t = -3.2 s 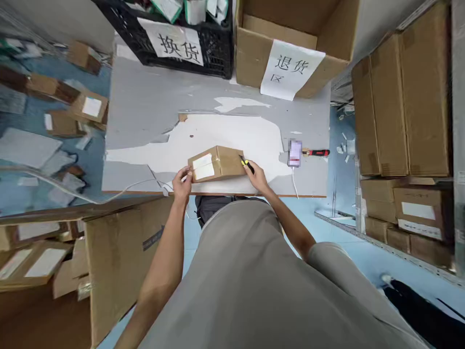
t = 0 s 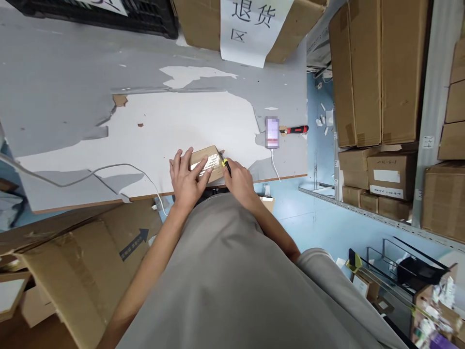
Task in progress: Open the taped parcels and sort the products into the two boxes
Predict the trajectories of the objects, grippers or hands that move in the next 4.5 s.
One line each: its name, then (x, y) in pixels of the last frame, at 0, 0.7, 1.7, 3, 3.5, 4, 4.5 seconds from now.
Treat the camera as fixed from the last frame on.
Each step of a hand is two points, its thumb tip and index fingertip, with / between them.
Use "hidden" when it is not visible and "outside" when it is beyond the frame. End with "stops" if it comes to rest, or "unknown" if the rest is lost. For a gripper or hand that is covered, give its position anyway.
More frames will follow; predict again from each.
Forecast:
small brown cardboard parcel: (206, 165) (207, 164) (197, 168) (209, 169) (208, 168) (206, 165) (195, 164)
yellow and black utility knife: (225, 164) hidden hidden (196, 170) (230, 164) (257, 154) hidden
left hand: (213, 171)/(209, 156) (212, 170)/(209, 156) (168, 180)/(165, 170) (189, 173)/(189, 164) (188, 175)/(187, 165) (186, 171)/(182, 164) (164, 171)/(161, 167)

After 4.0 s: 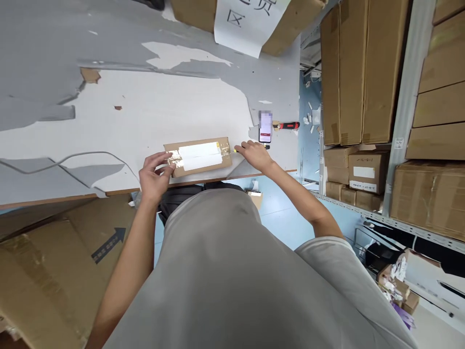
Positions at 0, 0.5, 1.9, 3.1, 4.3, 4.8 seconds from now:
small brown cardboard parcel: (198, 157) (185, 156) (197, 152) stops
yellow and black utility knife: (252, 147) hidden (190, 167) (176, 173) (219, 148) (216, 147)
left hand: (176, 163)/(171, 155) (150, 162)/(145, 158) (172, 145)/(171, 143) (172, 145)/(170, 144) (195, 148)/(180, 134) (196, 148)/(181, 134)

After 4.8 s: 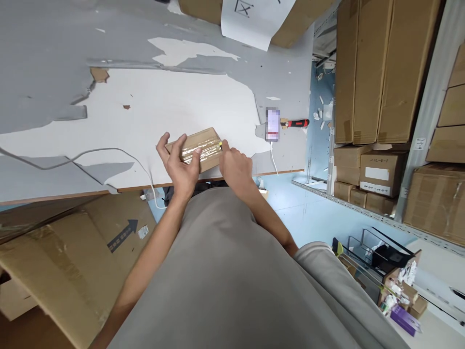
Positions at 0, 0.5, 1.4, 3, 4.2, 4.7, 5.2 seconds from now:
small brown cardboard parcel: (200, 152) (205, 158) (193, 167) (175, 167) (192, 200) (196, 191) (197, 185)
yellow and black utility knife: (222, 148) (223, 153) (222, 152) (250, 153) stops
left hand: (201, 149)/(187, 134) (202, 150)/(187, 137) (201, 150)/(187, 136) (152, 165)/(130, 165) (184, 177)/(170, 163) (184, 177)/(169, 158) (204, 175)/(205, 164)
right hand: (227, 157)/(222, 142) (226, 162)/(223, 142) (225, 160)/(222, 135) (230, 144)/(226, 144) (219, 133)/(222, 137) (219, 123)/(229, 132) (208, 168)/(211, 151)

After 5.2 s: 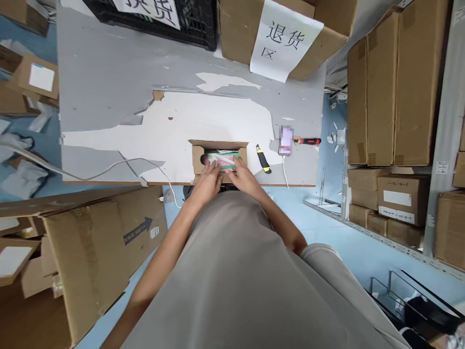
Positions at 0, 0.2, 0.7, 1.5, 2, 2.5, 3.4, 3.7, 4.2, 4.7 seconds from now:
green, white and pink product box: (222, 160) (222, 160) (222, 160) (222, 160) (222, 160) (225, 162) (226, 151) (227, 141) (216, 143) (218, 138)
thin white wrapped stick: hidden (226, 159) (226, 159) (224, 159) (216, 129) (212, 134) hidden hidden hidden hidden
left hand: (220, 176)/(222, 167) (211, 175)/(206, 162) (205, 170)/(205, 158) (216, 161)/(220, 160) (213, 138)/(214, 129) (212, 164)/(215, 157) (209, 152)/(212, 127) (203, 109)/(207, 86) (215, 103)/(208, 105) (212, 96)/(204, 102)
right hand: (225, 170)/(229, 156) (236, 173)/(239, 154) (234, 179)/(234, 148) (236, 179)/(235, 146) (236, 179)/(234, 146) (235, 180)/(234, 146) (236, 161)/(235, 138) (237, 161)/(230, 147) (235, 163)/(233, 145) (226, 169)/(226, 142)

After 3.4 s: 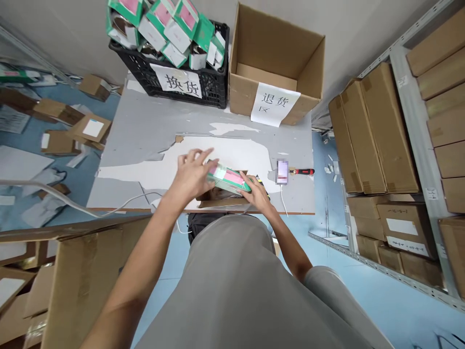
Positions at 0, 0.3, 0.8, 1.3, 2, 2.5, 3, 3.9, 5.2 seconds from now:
green, white and pink product box: (230, 180) (230, 172) (221, 174) (223, 170) (216, 177) (215, 170) (221, 174) (215, 162) (218, 124)
left hand: (216, 181)/(219, 162) (213, 151)/(218, 135) (222, 146)/(217, 147) (221, 141)/(215, 145) (202, 147)/(212, 143) (210, 143)/(205, 144) (214, 140)/(212, 151) (214, 177)/(209, 164) (212, 141)/(212, 133)
right hand: (237, 189)/(238, 170) (237, 188)/(233, 177) (236, 189)/(235, 175) (229, 196)/(230, 173) (235, 188)/(223, 199) (222, 199)/(235, 172) (225, 195)/(230, 173) (220, 179)/(221, 174) (217, 142)/(222, 134)

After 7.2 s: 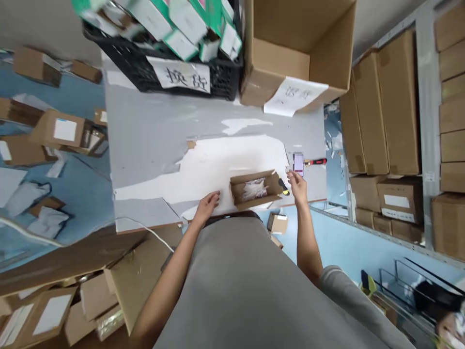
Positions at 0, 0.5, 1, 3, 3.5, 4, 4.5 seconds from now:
small brown cardboard parcel: (256, 190) (247, 187) (241, 200) (261, 207) (304, 247) (312, 270) (312, 270)
left hand: (220, 191)/(221, 193) (233, 186)/(228, 192) (223, 190)/(221, 195) (247, 196)/(244, 193) (295, 224)/(288, 225) (305, 251)/(299, 249) (298, 233)/(289, 229)
right hand: (286, 171)/(283, 170) (265, 184)/(260, 183) (259, 185)/(256, 183) (281, 210)/(275, 209) unknown

